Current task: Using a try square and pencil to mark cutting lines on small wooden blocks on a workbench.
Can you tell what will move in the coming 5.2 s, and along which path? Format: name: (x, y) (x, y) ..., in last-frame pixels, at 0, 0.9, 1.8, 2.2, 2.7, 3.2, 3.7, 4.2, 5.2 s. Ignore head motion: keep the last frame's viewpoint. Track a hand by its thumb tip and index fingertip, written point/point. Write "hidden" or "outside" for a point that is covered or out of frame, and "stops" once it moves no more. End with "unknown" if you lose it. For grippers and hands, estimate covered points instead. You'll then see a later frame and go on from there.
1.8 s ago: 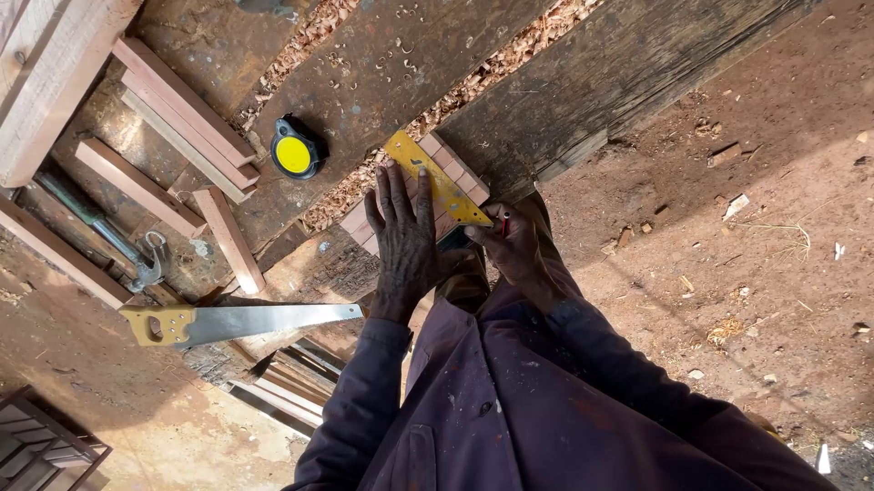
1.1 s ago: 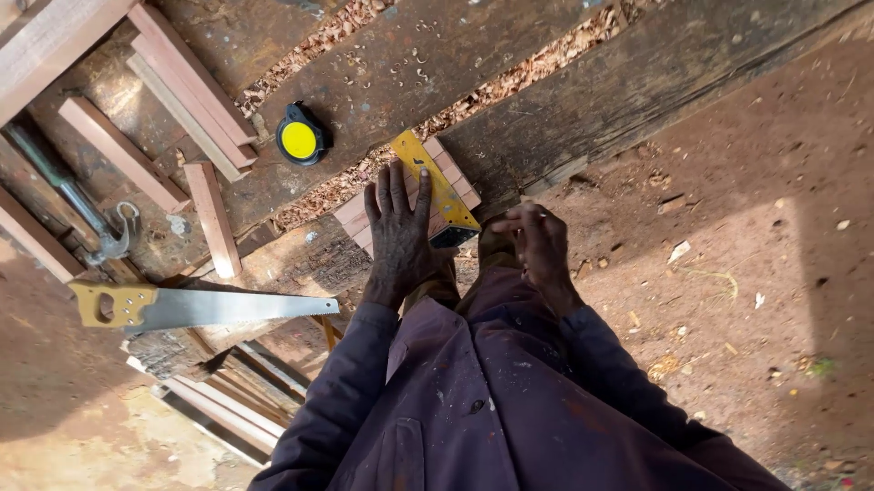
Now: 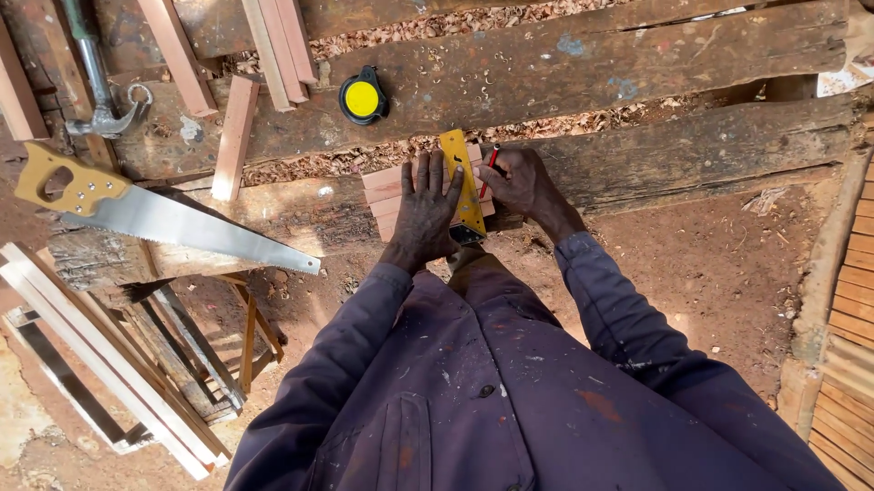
yellow try square: (463, 184) (462, 183) (463, 185) (464, 185) (462, 187) (477, 183) (449, 144) (392, 188) (396, 194)
red pencil: (489, 172) (496, 177) (501, 198) (508, 224) (531, 215) (513, 225) (517, 96) (375, 119) (380, 132)
left hand: (454, 253)/(460, 170) (453, 253)/(460, 170) (453, 254)/(459, 172) (453, 253)/(458, 174) (452, 250)/(458, 174) (473, 259)/(451, 170) (497, 239)/(482, 230) (464, 168)/(452, 161) (464, 168)/(427, 146)
right hand: (481, 162)/(484, 176) (486, 178)/(481, 165) (492, 200)/(485, 191) (500, 225)/(492, 216) (522, 220)/(517, 237) (484, 235)/(487, 235) (492, 130)/(500, 119) (378, 144)/(390, 142) (379, 149)/(378, 152)

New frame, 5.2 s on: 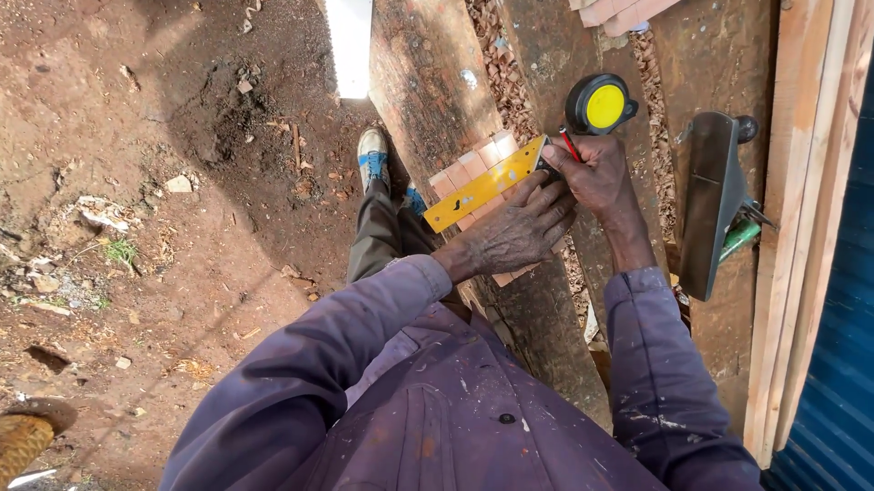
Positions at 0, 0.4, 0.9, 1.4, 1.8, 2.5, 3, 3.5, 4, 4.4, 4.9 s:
red pencil: (571, 147) (569, 146) (567, 147) (568, 146) (567, 146) (568, 145) (573, 146) (573, 146) (592, 142) (532, 172) (491, 175)
left hand: (554, 256)/(572, 212) (564, 230)/(572, 209) (559, 217)/(574, 201) (562, 219)/(574, 200) (563, 224)/(571, 201) (560, 258)/(572, 204) (560, 254)/(571, 204) (559, 255)/(569, 204) (563, 250)/(570, 201) (570, 257)/(576, 208) (559, 263)/(564, 214)
right hand: (547, 149)/(543, 148) (545, 144)/(541, 144) (550, 144)/(554, 160) (550, 141)/(555, 156) (549, 141)/(553, 160) (553, 141)/(553, 154) (556, 138)/(555, 146) (555, 140)/(555, 146) (580, 130)/(567, 129) (514, 162)/(505, 170) (473, 168)/(475, 179)

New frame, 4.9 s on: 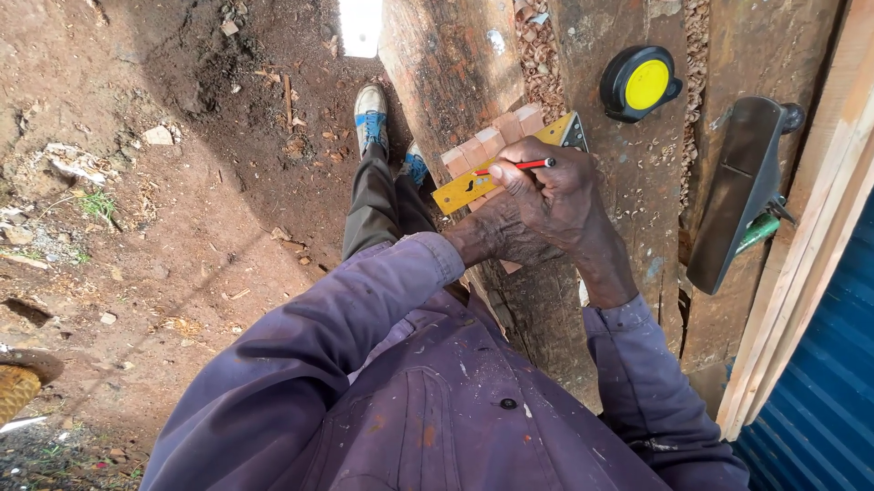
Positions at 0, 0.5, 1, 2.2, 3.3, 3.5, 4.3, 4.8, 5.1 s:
yellow try square: (497, 169) (494, 170) (478, 178) (500, 168) (498, 165) stops
red pencil: (515, 166) (527, 159) (498, 157) (558, 127) (568, 112) (584, 108) (565, 119) (582, 115) (603, 108)
left hand: (570, 255)/(580, 204) (503, 265)/(510, 220) (497, 275)/(503, 229) (572, 253)/(578, 205) (569, 244)/(583, 194) (572, 242)/(584, 192) (578, 211)/(583, 190) (578, 213)/(581, 191) (581, 212)/(591, 187)
right hand: (496, 158)/(496, 170) (510, 145)/(514, 169) (477, 151)/(487, 168) (534, 125)/(542, 147) (537, 110)/(537, 134) (558, 104)/(557, 121) (534, 113)/(540, 139) (557, 102)/(556, 121) (584, 91)/(580, 111)

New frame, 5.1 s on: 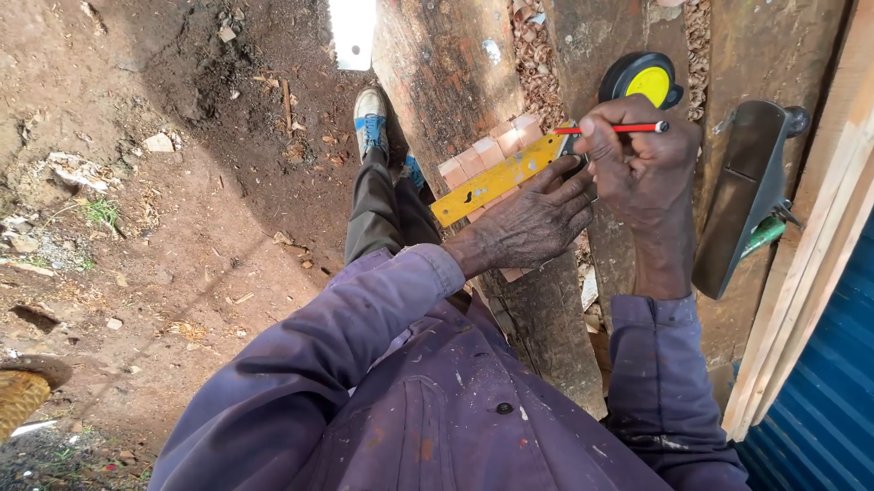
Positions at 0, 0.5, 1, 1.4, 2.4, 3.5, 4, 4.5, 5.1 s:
yellow try square: (505, 175) (487, 188) (499, 181) (500, 178) (503, 175) (708, 230) (639, 333) (578, 366) (570, 376)
red pencil: (609, 128) (517, 175) (543, 163) (551, 154) (602, 120) (769, 301) (638, 408) (556, 447) (545, 453)
small wooden block: (475, 215) (475, 215) (475, 215) (475, 215) (475, 215) (475, 215) (488, 234) (481, 238) (509, 282)
left hand: (587, 226)/(597, 201) (567, 242)/(572, 213) (561, 253)/(562, 220) (572, 255)/(569, 218) (584, 217)/(590, 201) (595, 357)/(594, 294) (503, 269)/(524, 255) (470, 264)/(480, 260) (506, 290)/(508, 282)
right hand: (590, 111)/(586, 130) (499, 178)/(516, 200) (512, 156)/(527, 180) (525, 148)/(538, 166) (572, 119)/(575, 137) (751, 274)/(734, 274) (640, 382)/(627, 384) (563, 417)/(548, 417) (552, 423)/(539, 423)

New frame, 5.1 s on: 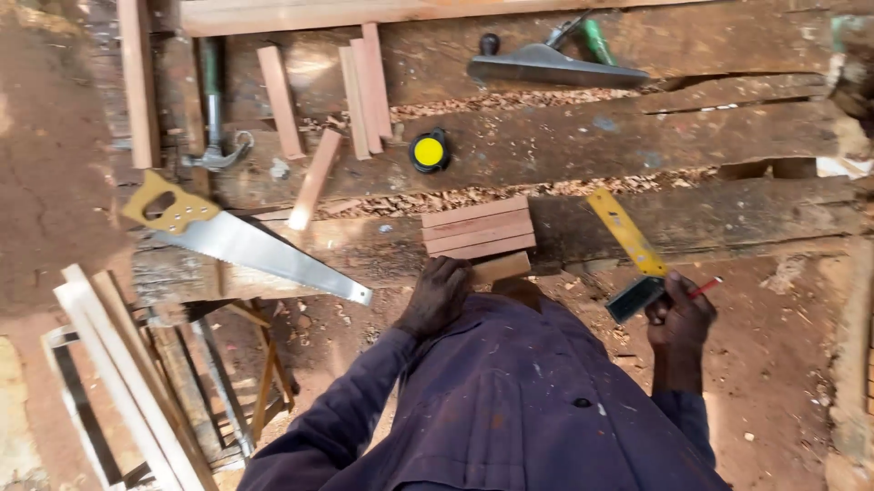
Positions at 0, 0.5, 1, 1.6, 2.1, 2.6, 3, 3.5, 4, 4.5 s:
yellow try square: (630, 239) (638, 230) (680, 253) (604, 223) (586, 217) (597, 214) (603, 207) (604, 204) (562, 206) (565, 204)
red pencil: (701, 289) (708, 283) (744, 316) (674, 263) (656, 255) (665, 255) (674, 245) (665, 248) (599, 254) (591, 251)
bunch of three wooden blocks: (475, 222) (475, 222) (475, 222) (467, 224) (468, 206) (479, 155) stops
small wooden block: (483, 271) (388, 110) (388, 79) stops
small wooden block: (481, 247) (481, 247) (481, 247) (476, 248) (480, 228) (489, 176) (492, 189) (497, 207) (525, 232) (519, 233)
left hand: (471, 280)/(469, 277) (391, 120)/(382, 124) (382, 90)/(385, 87) (507, 247)/(491, 203) (496, 225)/(494, 172) (519, 195)/(511, 135) (516, 203)/(524, 182) (530, 214)/(537, 187) (579, 259)/(583, 222) (563, 263)/(575, 227)
right hand: (670, 271)/(667, 281) (680, 264)/(674, 270) (710, 297)/(714, 304) (644, 250)/(641, 255) (626, 243)/(624, 247) (636, 242)/(633, 246) (644, 234)/(643, 239) (635, 236)/(636, 238) (576, 241)/(577, 242) (568, 239)/(569, 242)

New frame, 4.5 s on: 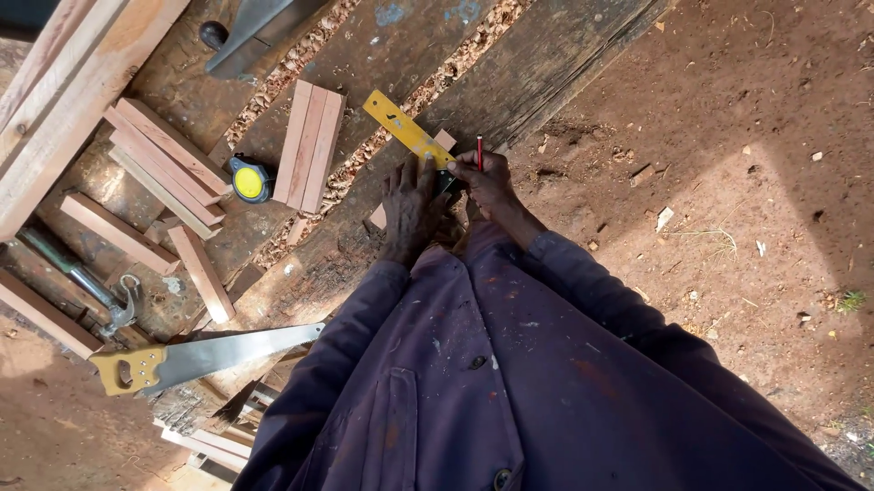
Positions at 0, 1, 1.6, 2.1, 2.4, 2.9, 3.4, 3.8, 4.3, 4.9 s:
yellow try square: (414, 135) (416, 136) (413, 137) (410, 136) (410, 135) (462, 125) (412, 151) (409, 146) stops
red pencil: (479, 155) (488, 150) (473, 147) (471, 157) (468, 152) (519, 147) (464, 165) stops
small wooden block: (412, 179) (414, 178) (412, 179) (410, 179) (411, 180) (427, 192) (411, 192) stops
left hand: (449, 197)/(431, 158) (449, 194)/(432, 158) (450, 192)/(430, 157) (447, 191)/(427, 157) (448, 193)/(428, 157) (432, 197)/(422, 192) (456, 193)/(423, 176) (453, 194)/(428, 163) stops
right hand: (448, 161)/(453, 161) (460, 149)/(462, 157) (457, 144)/(454, 135) (462, 157)/(458, 165) (456, 160)/(462, 166) (501, 160)/(499, 158) (448, 177)/(448, 180) stops

